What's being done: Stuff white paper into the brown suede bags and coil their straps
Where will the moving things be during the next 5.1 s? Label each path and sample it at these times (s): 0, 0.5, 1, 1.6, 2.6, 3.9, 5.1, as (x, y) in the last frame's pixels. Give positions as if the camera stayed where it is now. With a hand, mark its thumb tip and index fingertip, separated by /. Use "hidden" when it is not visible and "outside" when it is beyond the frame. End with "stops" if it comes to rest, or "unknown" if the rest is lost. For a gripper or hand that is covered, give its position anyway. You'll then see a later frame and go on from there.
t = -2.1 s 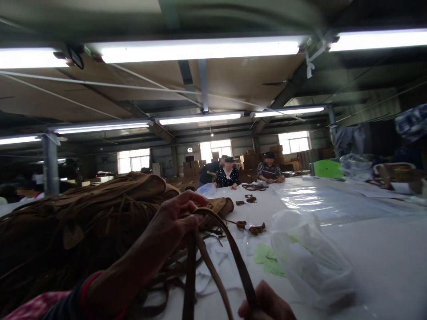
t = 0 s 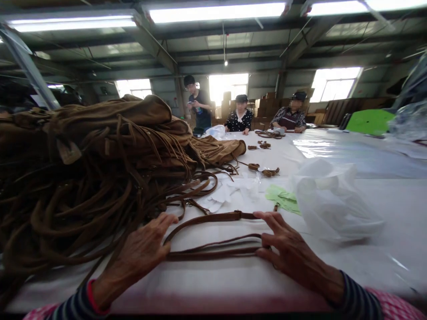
brown suede strap with metal clasps: (217, 238) (217, 235) (231, 229) (240, 223) (235, 227) (227, 222) (245, 225)
left hand: (163, 241)/(176, 228) (168, 238)/(166, 248) (227, 241)/(227, 216) (225, 230)/(237, 229) (225, 229)/(230, 231) (218, 222)/(223, 225) (237, 238)/(234, 241)
right hand: (260, 248)/(266, 253) (265, 236)/(271, 242) (265, 233)/(272, 240) (263, 231)/(265, 221) (267, 164)/(265, 147) (230, 229)/(233, 228) (228, 224)/(232, 229)

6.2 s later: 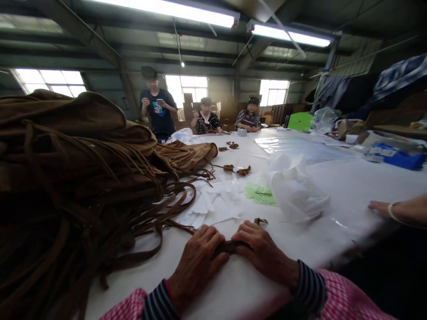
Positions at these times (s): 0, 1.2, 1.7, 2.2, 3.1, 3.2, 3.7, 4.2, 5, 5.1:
brown suede strap with metal clasps: (228, 246) (152, 211) (225, 275) (213, 244) (194, 215) (194, 215) (200, 235) (212, 237) (205, 238) (205, 238)
white paper strip: hidden hidden (207, 206) (212, 202) (213, 229) (212, 231) (211, 230) (212, 251) (207, 239) (206, 238)
left hand: (228, 254)/(224, 252) (156, 209)/(159, 208) (219, 291)/(220, 276) (210, 251)/(214, 251) (194, 223)/(196, 222) (195, 223)/(197, 221) (200, 231)/(205, 226) (210, 245)/(211, 242) (212, 247)/(213, 231) (212, 246)/(212, 230)
right hand: (236, 246)/(233, 248) (247, 203)/(246, 206) (223, 201)/(216, 202) (220, 193)/(218, 197) (225, 224)/(234, 223) (223, 226)/(233, 225) (217, 226)/(221, 222) (211, 262)/(210, 263) (204, 240)/(206, 229) (204, 237)/(206, 227)

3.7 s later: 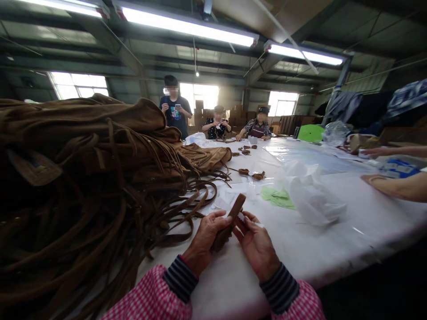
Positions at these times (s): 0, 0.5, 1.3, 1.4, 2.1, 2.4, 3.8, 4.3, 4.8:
brown suede strap with metal clasps: (229, 222) (241, 224) (236, 225) (235, 224) (236, 225) (237, 225) (238, 232) (234, 223) (232, 228)
white paper strip: (240, 218) (243, 235) (238, 225) (238, 223) (240, 225) (239, 223) (239, 230) (231, 210) (234, 224)
left hand: (233, 216)/(232, 215) (240, 230)/(240, 229) (241, 233)/(240, 220) (240, 232)/(239, 220) (239, 235)/(240, 220) (238, 237)/(238, 220) unknown
right hand: (244, 216)/(247, 214) (242, 244)/(241, 245) (237, 224)/(235, 217) (237, 221)/(235, 216) (236, 222)/(238, 223) (238, 222)/(237, 220) (234, 224)/(245, 224) (229, 219)/(232, 218) (230, 218)/(238, 222)

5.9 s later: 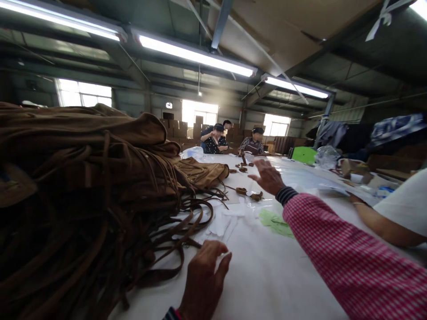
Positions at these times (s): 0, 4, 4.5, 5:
brown suede strap with metal clasps: (244, 160) (241, 165) (238, 174) (252, 178)
white paper strip: (246, 159) (242, 165) (240, 174) (256, 180)
right hand: (251, 174)/(250, 166) (242, 170)/(241, 171) (245, 180)/(245, 179) (258, 185)/(256, 184)

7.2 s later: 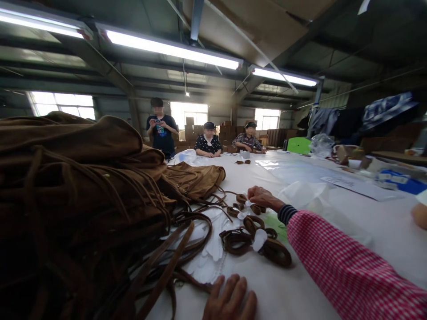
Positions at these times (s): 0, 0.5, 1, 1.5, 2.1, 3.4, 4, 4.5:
brown suede strap with metal clasps: (247, 204) (244, 218) (248, 207) (253, 210) (253, 192) hidden (251, 204) (251, 204)
white paper strip: (248, 204) (244, 223) (250, 208) (253, 209) (252, 194) hidden hidden (259, 203)
coiled brown strap tied with white paper: (258, 244) (258, 244) (258, 244) (265, 274) (271, 264) (259, 209) (259, 226) (261, 223)
left hand: (248, 305)/(252, 296) (259, 319)/(251, 298) outside/(252, 302) outside/(257, 315) outside/(258, 310) outside/(258, 313) (247, 310)/outside (218, 272)/(219, 277)
right hand: (249, 201)/(250, 200) (248, 225)/(242, 217) (257, 207)/(248, 202) (272, 289)/(257, 249) (258, 195)/(250, 187) (260, 211)/(247, 200) (256, 223)/(247, 224) (243, 248)/(237, 252)

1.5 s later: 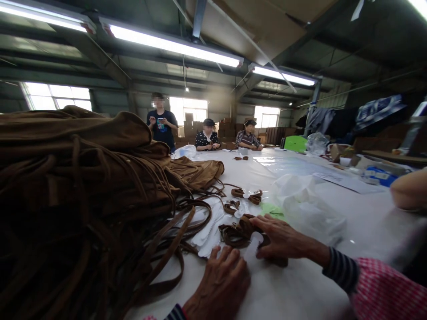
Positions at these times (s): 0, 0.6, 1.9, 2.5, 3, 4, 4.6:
brown suede strap with metal clasps: (247, 196) (248, 183) hidden (246, 194) stops
white paper strip: (247, 195) (247, 184) hidden hidden (253, 192) hidden hidden
coiled brown strap tied with white paper: (254, 240) (260, 237) (253, 197) (252, 211) stops
left hand: (245, 279)/(247, 273) (247, 279)/(248, 270) (247, 280)/(248, 271) (240, 268)/(241, 274) (217, 241)/(218, 245) (166, 257)/(163, 245) (140, 258)/(155, 246)
right hand: (260, 255)/(249, 227) (253, 185)/(245, 178) (254, 198)/(243, 189) (249, 207)/(242, 208) (238, 228)/(233, 231) (290, 239)/(283, 235) (259, 237)/(258, 243)

